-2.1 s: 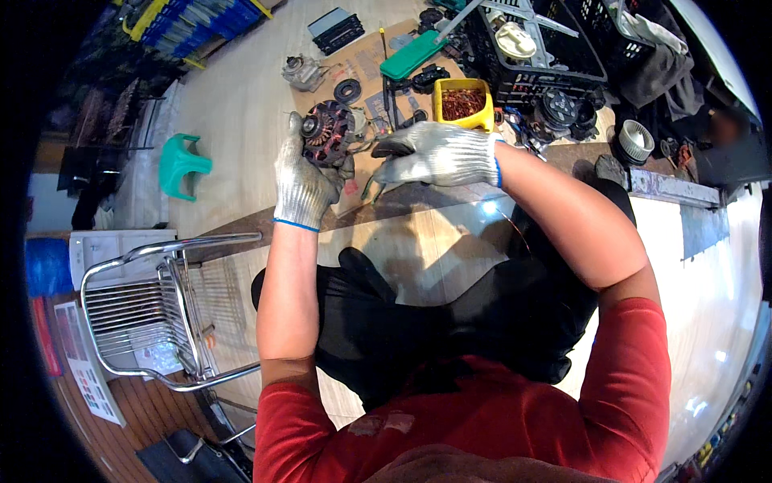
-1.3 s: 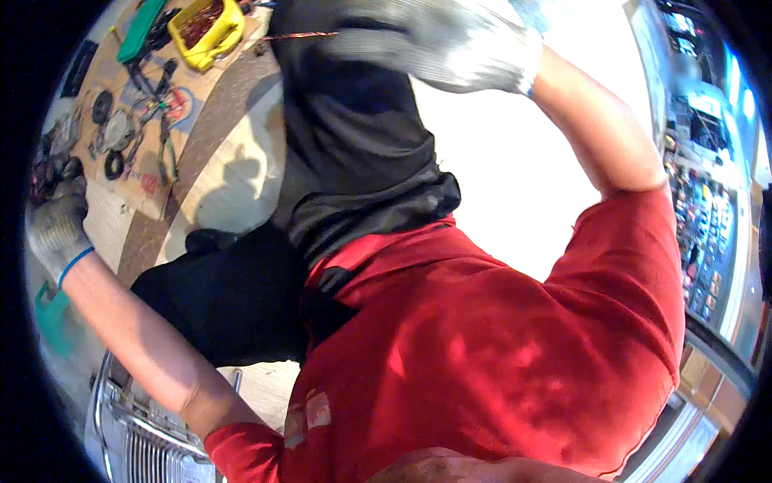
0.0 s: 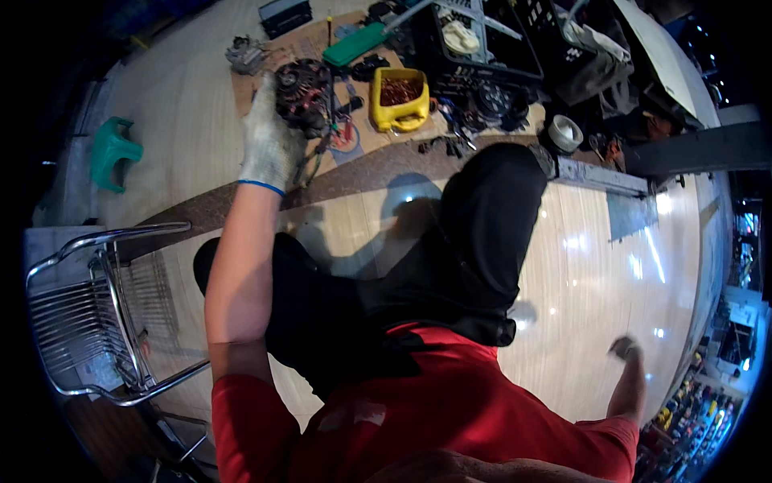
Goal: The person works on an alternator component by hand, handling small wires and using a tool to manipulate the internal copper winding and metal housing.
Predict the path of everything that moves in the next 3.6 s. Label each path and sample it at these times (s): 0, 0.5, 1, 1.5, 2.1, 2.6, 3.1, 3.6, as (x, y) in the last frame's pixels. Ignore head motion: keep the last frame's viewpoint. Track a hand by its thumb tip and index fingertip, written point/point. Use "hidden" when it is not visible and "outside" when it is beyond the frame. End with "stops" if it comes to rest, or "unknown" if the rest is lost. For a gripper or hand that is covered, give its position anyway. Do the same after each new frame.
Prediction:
round copper-wound motor armature: (302, 94) (289, 105) (257, 126) (255, 107) (266, 105) (256, 109) (296, 105) (289, 111)
long thin copper wire strand: hidden hidden (449, 204) (457, 219) (473, 238) (468, 251) (473, 227) (339, 109)
left hand: (267, 73)/(297, 69) (255, 84)/(278, 84) (222, 99)/(255, 96) (222, 97)/(256, 89) (229, 93)/(264, 86) (221, 99)/(257, 96) (267, 80)/(289, 85) (257, 86)/(290, 89)
right hand: (608, 344)/(609, 343) (316, 138)/(328, 125) (346, 118)/(338, 118) (347, 166)/(332, 149) (322, 141)/(313, 141) (368, 209)/(355, 200) (331, 172)/(319, 160) (372, 120)/(353, 111)

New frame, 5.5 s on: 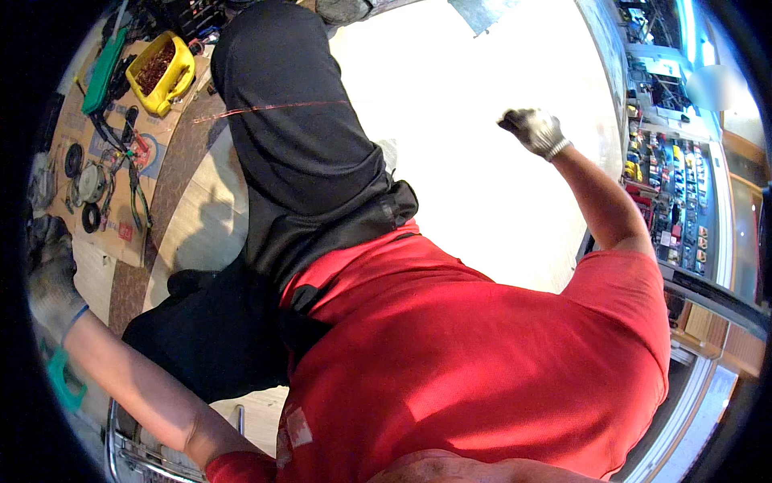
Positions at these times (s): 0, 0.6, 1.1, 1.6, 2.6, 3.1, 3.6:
round copper-wound motor armature: (40, 242) (59, 200) (60, 204) (63, 229) (61, 213) (53, 221) (42, 243)
long thin copper wire strand: (277, 106) (286, 188) (235, 188) (216, 123) hidden hidden (274, 189)
right hand: (501, 125)/(507, 121) (503, 155)/(501, 146) (77, 217)/(92, 181) (88, 169)/(87, 173) (88, 221)/(80, 185) (109, 209)/(88, 215) (129, 254)/(142, 246)

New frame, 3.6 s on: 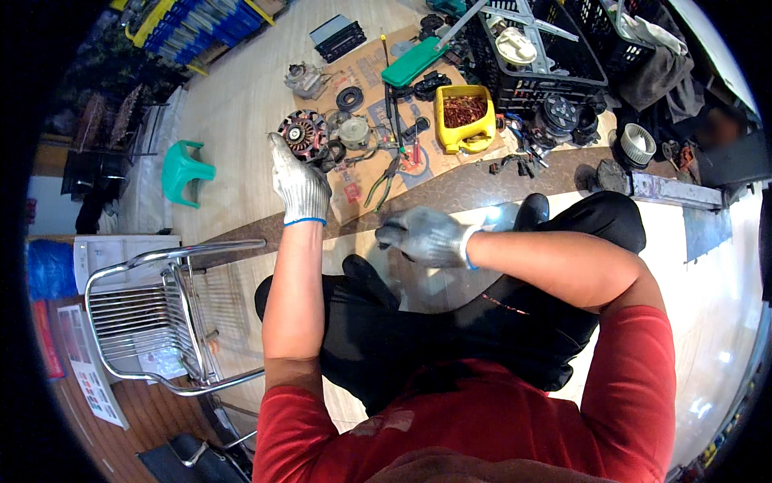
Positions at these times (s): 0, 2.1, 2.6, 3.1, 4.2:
round copper-wound motor armature: (303, 135) hidden (295, 106) (338, 132) (313, 147)
long thin copper wire strand: (504, 304) (539, 201) (501, 271) (498, 269) (358, 155)
right hand: (378, 238)/(385, 238) (660, 338)/(666, 334) (647, 459)/(648, 459) (690, 278)/(692, 267) (401, 201)/(383, 192)

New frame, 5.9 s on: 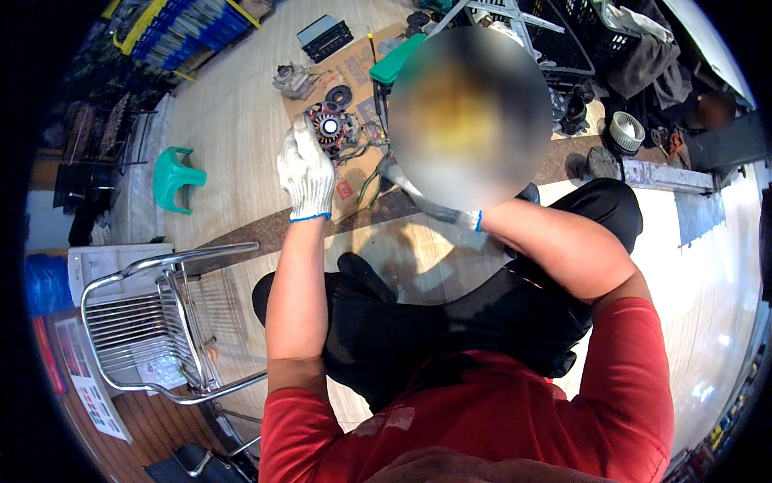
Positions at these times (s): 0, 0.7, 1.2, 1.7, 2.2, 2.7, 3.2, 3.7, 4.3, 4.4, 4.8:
round copper-wound motor armature: (330, 128) (313, 97) (306, 94) (334, 114) (345, 136) (314, 137) (332, 133) (328, 129) (317, 128) stops
long thin copper wire strand: (521, 275) (534, 195) (506, 321) (525, 307) (513, 304) (487, 297) (484, 308) (474, 317) (470, 323) (466, 321) (474, 311)
left hand: (309, 134)/(300, 115) (309, 87)/(313, 81) (293, 96)/(306, 87) (293, 112)/(320, 101) (318, 144)/(313, 122) (280, 128)/(317, 119) (294, 123)/(337, 116) (293, 122)/(325, 114) (284, 122)/(320, 114) (283, 122)/(318, 115) (292, 115)/(301, 111)
right hand: (396, 175)/(392, 172) (663, 354)/(666, 354) (631, 476)/(632, 477) (688, 305)/(691, 297) (362, 165)/(371, 173) (405, 164)/(400, 167) (389, 149)/(402, 98) (383, 166)/(376, 158) (376, 176)/(376, 169) (377, 185)/(373, 179) (379, 193)/(388, 178)

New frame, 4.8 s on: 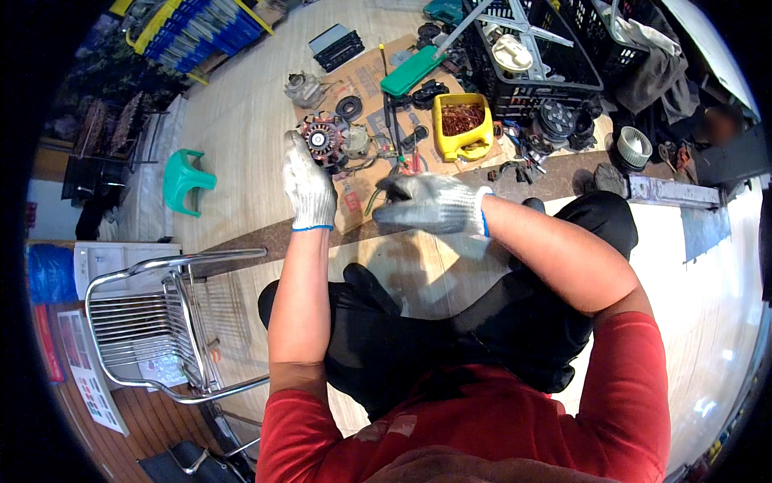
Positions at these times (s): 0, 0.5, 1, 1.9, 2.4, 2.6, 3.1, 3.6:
round copper-wound motor armature: (322, 140) (339, 154) (313, 134) (333, 107) (312, 117) (343, 120) (352, 148) (335, 181)
long thin copper wire strand: (470, 329) (479, 317) (499, 329) (518, 218) (499, 263) (493, 278) (501, 326) (523, 270)
left hand: (294, 133)/(303, 128) (317, 153)/(320, 139) (276, 135)/(316, 125) (307, 103)/(338, 93) (314, 108)/(325, 97) (319, 113)/(341, 101) (324, 148)/(322, 134) (297, 158)/(329, 154)
right hand: (378, 212)/(388, 196) (393, 157)/(381, 154) (394, 197)/(396, 208) (660, 411)/(663, 415) (573, 469)/(581, 466) (601, 415)/(608, 408) (394, 193)/(407, 186) (404, 178)/(390, 167)

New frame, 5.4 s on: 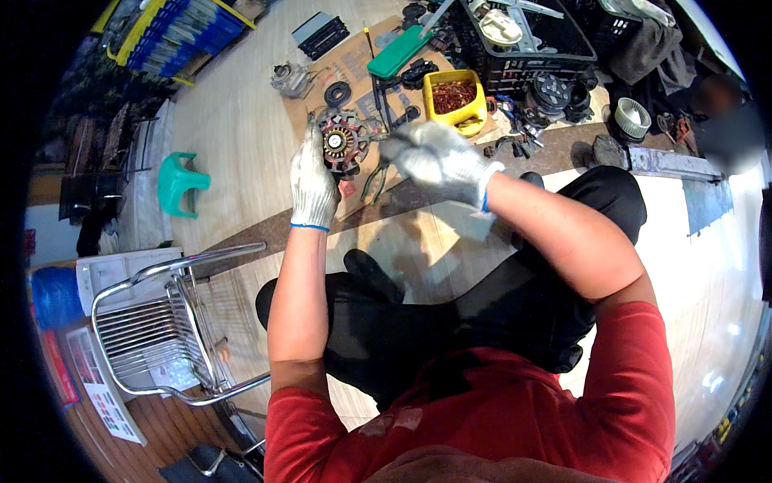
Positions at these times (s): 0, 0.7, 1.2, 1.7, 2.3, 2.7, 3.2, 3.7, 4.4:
round copper-wound motor armature: (340, 142) (303, 136) (306, 133) (311, 136) (300, 132) (279, 132) (271, 129) (286, 126) (284, 136)
long thin copper wire strand: hidden hidden hidden hidden (540, 283) (536, 287) (540, 293) (546, 301) hidden
left hand: (307, 126)/(334, 122) (268, 133)/(308, 126) (270, 126)/(297, 112) (273, 124)/(304, 113) (262, 122)/(302, 109) (240, 136)/(281, 119) (233, 141)/(256, 121) (249, 125)/(274, 111) (263, 144)/(261, 130)
right hand: (391, 154)/(386, 148) (411, 215)/(397, 212) (431, 194)/(409, 186) (461, 81)/(457, 84) (464, 85)/(473, 91) (448, 152)/(454, 156) (451, 202)/(446, 205) (515, 96)/(503, 89) (528, 255)/(534, 222)

